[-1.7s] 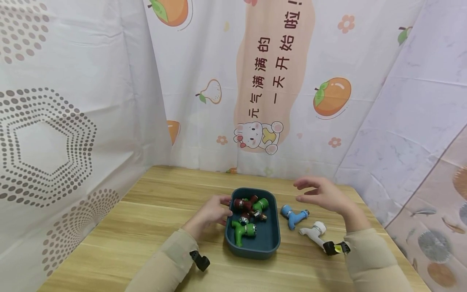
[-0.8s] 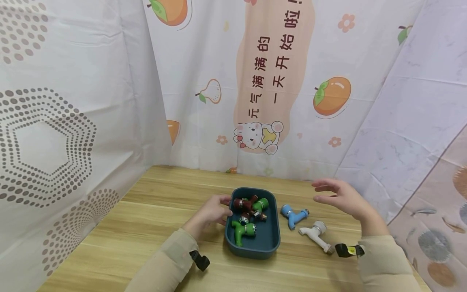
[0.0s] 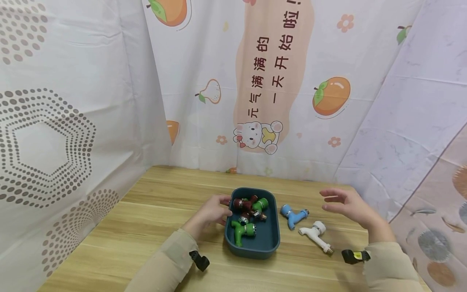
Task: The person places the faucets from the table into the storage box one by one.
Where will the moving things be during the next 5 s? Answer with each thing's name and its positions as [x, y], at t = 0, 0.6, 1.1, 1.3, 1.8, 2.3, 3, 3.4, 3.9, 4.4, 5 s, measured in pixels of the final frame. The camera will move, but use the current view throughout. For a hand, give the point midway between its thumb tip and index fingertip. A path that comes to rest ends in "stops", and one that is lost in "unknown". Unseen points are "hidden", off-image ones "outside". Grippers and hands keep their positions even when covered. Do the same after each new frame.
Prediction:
right hand: [322, 202] [323, 208] [321, 215] [320, 217] [319, 221] [317, 225] [316, 229] [317, 230] [317, 231] [320, 231] [321, 230]

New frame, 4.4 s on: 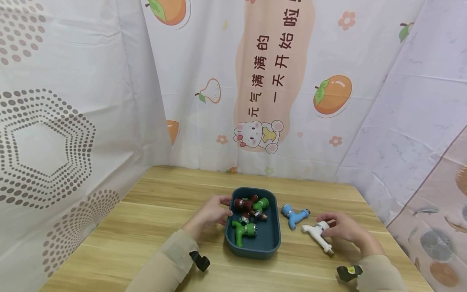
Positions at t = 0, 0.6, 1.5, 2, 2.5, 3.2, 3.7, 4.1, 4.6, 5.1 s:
white plastic faucet: [316, 232] [317, 231] [315, 227] [316, 222] [316, 216] [316, 211] [315, 211] [311, 208] [306, 205] [301, 202]
right hand: [321, 231] [322, 230] [322, 225] [322, 221] [324, 214] [324, 209] [323, 209] [319, 207] [313, 204] [307, 200]

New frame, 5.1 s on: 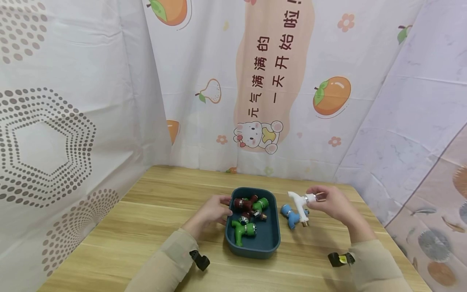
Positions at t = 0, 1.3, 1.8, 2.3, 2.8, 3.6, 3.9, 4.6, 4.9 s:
white plastic faucet: [300, 202] [279, 205] [275, 209] [270, 211] [265, 218] [261, 229] stops
right hand: [306, 200] [285, 203] [281, 207] [276, 208] [270, 216] [265, 224] [265, 222] [267, 213] [270, 205]

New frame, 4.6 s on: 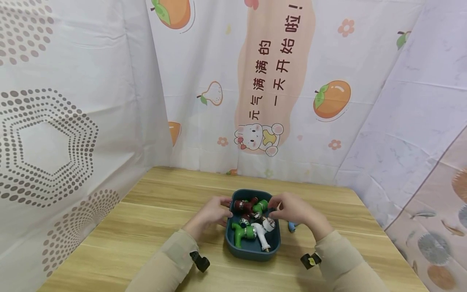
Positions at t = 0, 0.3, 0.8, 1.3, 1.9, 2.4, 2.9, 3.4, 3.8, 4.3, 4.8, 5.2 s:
right hand: [268, 215] [271, 207] [283, 193] [295, 189] [301, 189] [303, 191] [303, 195] [302, 199] [302, 201] [301, 207] [300, 214] [299, 217]

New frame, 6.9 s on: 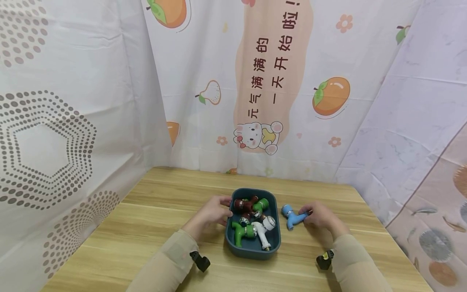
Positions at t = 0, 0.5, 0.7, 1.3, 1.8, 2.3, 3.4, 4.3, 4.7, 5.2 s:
blue plastic faucet: [293, 217] [293, 217] [293, 215] [295, 208] [296, 201] [297, 199] [289, 198] [279, 200] [273, 202] [266, 206]
right hand: [303, 221] [304, 220] [304, 220] [306, 213] [306, 207] [306, 203] [298, 200] [288, 200] [283, 201] [274, 205]

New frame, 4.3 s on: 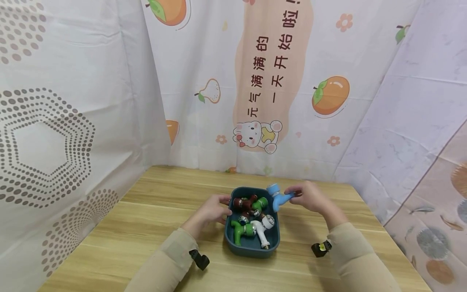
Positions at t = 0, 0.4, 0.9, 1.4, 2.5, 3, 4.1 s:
blue plastic faucet: [278, 199] [273, 201] [265, 205] [258, 211] [247, 227] stops
left hand: [230, 208] [230, 208] [230, 208] [230, 208] [230, 208] [230, 208] [228, 195]
right hand: [287, 199] [282, 200] [273, 204] [267, 209] [258, 214] [260, 210] [266, 195]

